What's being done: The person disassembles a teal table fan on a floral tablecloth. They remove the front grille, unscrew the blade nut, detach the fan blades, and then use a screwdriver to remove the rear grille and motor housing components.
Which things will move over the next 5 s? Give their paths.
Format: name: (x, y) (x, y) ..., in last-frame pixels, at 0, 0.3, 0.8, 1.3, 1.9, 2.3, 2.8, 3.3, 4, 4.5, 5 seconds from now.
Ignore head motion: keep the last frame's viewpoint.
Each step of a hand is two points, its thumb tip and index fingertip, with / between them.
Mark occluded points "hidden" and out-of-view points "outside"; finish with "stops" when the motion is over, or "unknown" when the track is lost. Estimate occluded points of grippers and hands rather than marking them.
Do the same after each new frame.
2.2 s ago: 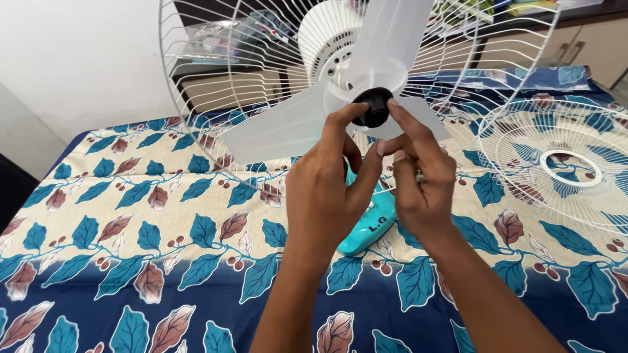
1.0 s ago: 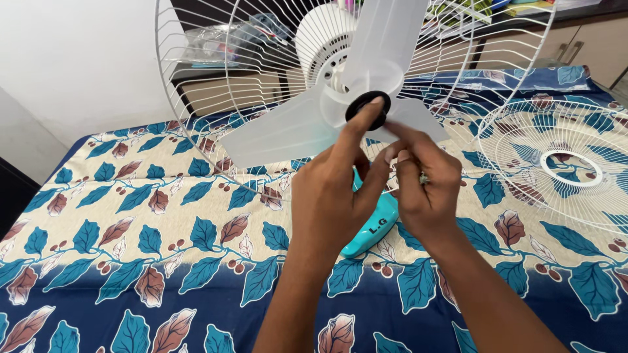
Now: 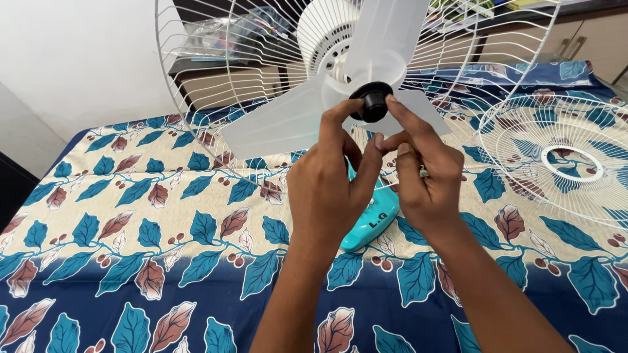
green screwdriver: (423, 173) (427, 171) (424, 169) (420, 170) (420, 172) (414, 179) (411, 178) (413, 178) (419, 176) (418, 175) (422, 169)
left hand: (379, 140)/(358, 100) (389, 140)/(364, 99) (383, 138)/(355, 99) (389, 143)/(369, 90) (391, 143)/(364, 90) (380, 142)/(361, 97) (376, 136)/(356, 97) (386, 139)/(360, 97) (391, 136)/(375, 98) (395, 143)/(387, 102) (387, 141)/(382, 100)
right hand: (407, 146)/(397, 104) (410, 139)/(392, 120) (407, 139)/(385, 120) (400, 140)/(384, 121) (403, 141)/(387, 125) (398, 148)/(392, 110) (393, 145)/(395, 104) (388, 142)/(392, 105) (390, 141)/(386, 122) (399, 143)/(406, 96) (389, 140)/(387, 118)

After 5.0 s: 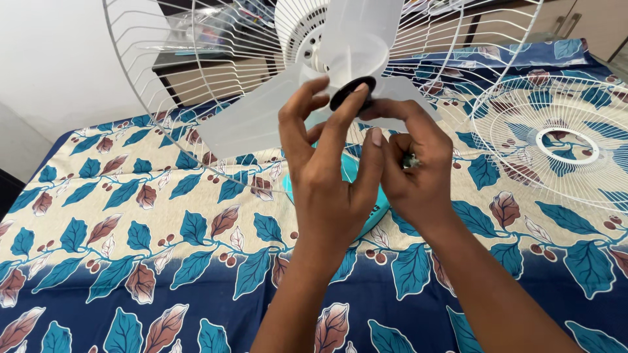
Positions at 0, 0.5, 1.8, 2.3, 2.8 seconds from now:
black blade nut: (352, 95) (397, 122) (607, 155) (586, 173) (586, 173)
teal table fan with rear grille: (304, 41) (304, 41) (304, 41) (304, 41) (323, 143)
green screwdriver: (410, 162) (444, 150) hidden (515, 168) (420, 194)
left hand: (370, 134)/(362, 91) (407, 153)/(411, 134) (470, 222)/(468, 201) (382, 210)/(380, 189) (329, 202)/(321, 191)
right hand: (375, 133)/(372, 109) (390, 141)/(385, 99) (593, 131)/(561, 129) (506, 184)/(468, 154) (415, 201)/(400, 200)

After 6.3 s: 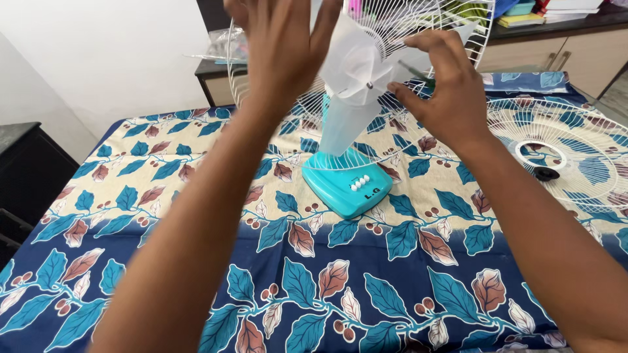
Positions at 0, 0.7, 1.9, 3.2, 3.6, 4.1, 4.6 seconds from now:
translucent fan blade: (357, 78) (357, 74) (370, 77) (551, 161) (558, 165) stops
teal table fan with rear grille: (329, 123) (329, 123) (329, 123) (329, 123) (342, 94) (335, 88) (339, 162)
green screwdriver: (420, 76) (407, 80) (418, 76) (602, 134) (430, 155) (469, 34) (401, 64)
left hand: (329, 13)/outside (372, 92)/(354, 78) (364, 99)/(362, 85) (245, 89)/(216, 67) (235, 93)/(262, 91) (244, 117)/(257, 116) (360, 232)/(316, 209)
right hand: (389, 88)/(411, 50) (376, 86)/(378, 73) (387, 83)/(390, 77) (574, 139)/(585, 141) (433, 126)/(421, 137) (446, 41)/(449, 54) (391, 77)/(400, 76)

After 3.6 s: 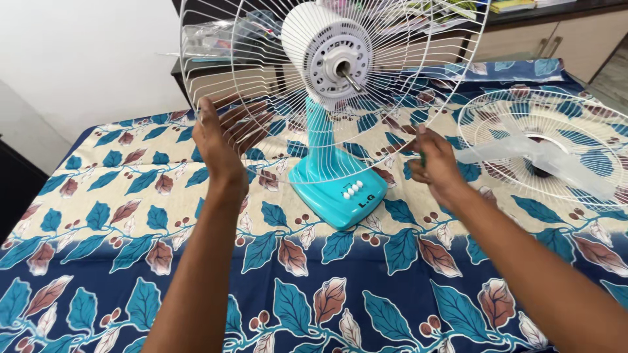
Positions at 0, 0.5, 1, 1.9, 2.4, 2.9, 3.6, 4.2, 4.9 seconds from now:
teal table fan with rear grille: (324, 98) (313, 93) (323, 172) (327, 200) stops
green screwdriver: (422, 157) (460, 26) (387, 60) (337, 114) (310, 144) (314, 148) (320, 147) (325, 144) (327, 144)
white grille lock nut: (341, 67) (341, 67) (341, 67) (341, 67) (294, 172) (297, 176) stops
left hand: (201, 102)/(235, 97) (212, 131)/(229, 127) (351, 257)/(301, 228) outside (300, 192)/(288, 160) (296, 191)/(288, 168) (301, 191)/(288, 166) (305, 192)/(286, 170) (304, 193)/(286, 171)
right hand: (424, 126)/(412, 138) (436, 34)/(439, 48) (377, 74)/(387, 73) (336, 131)/(327, 112) (310, 167)/(302, 149) (306, 188)/(310, 164) (311, 179)/(304, 161) (320, 177)/(309, 163) (319, 176)/(311, 162)

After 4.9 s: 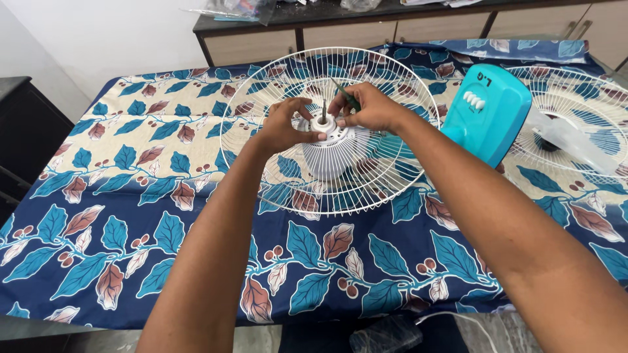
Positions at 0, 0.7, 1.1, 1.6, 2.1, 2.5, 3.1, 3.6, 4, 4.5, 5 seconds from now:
left hand: (323, 143)/(307, 122) (319, 138)/(311, 112) (315, 138)/(306, 108) (323, 147)/(310, 118) (323, 148)/(309, 133) (325, 150)/(320, 111) (325, 149)/(314, 110) (326, 149)/(308, 127) (326, 149)/(310, 128) (324, 151)/(319, 116) (324, 149)/(315, 112)

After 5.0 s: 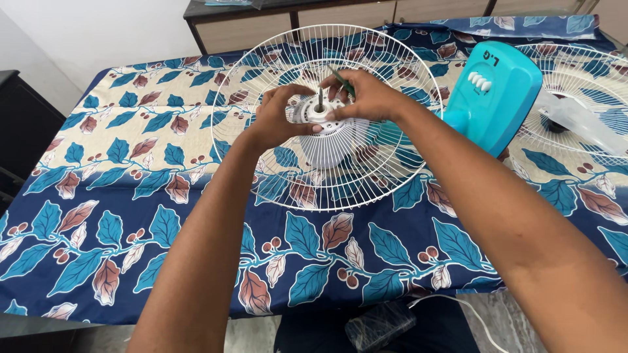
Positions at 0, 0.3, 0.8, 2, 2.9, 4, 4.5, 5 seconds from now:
left hand: (320, 136)/(309, 97) (320, 135)/(306, 112) (320, 136)/(305, 112) (321, 137)/(306, 108) (323, 135)/(303, 110) (321, 135)/(306, 98) (322, 135)/(305, 100) (321, 136)/(301, 106)
right hand: (331, 119)/(324, 89) (331, 102)/(327, 87) (331, 103)/(324, 84) (333, 121)/(326, 86) stops

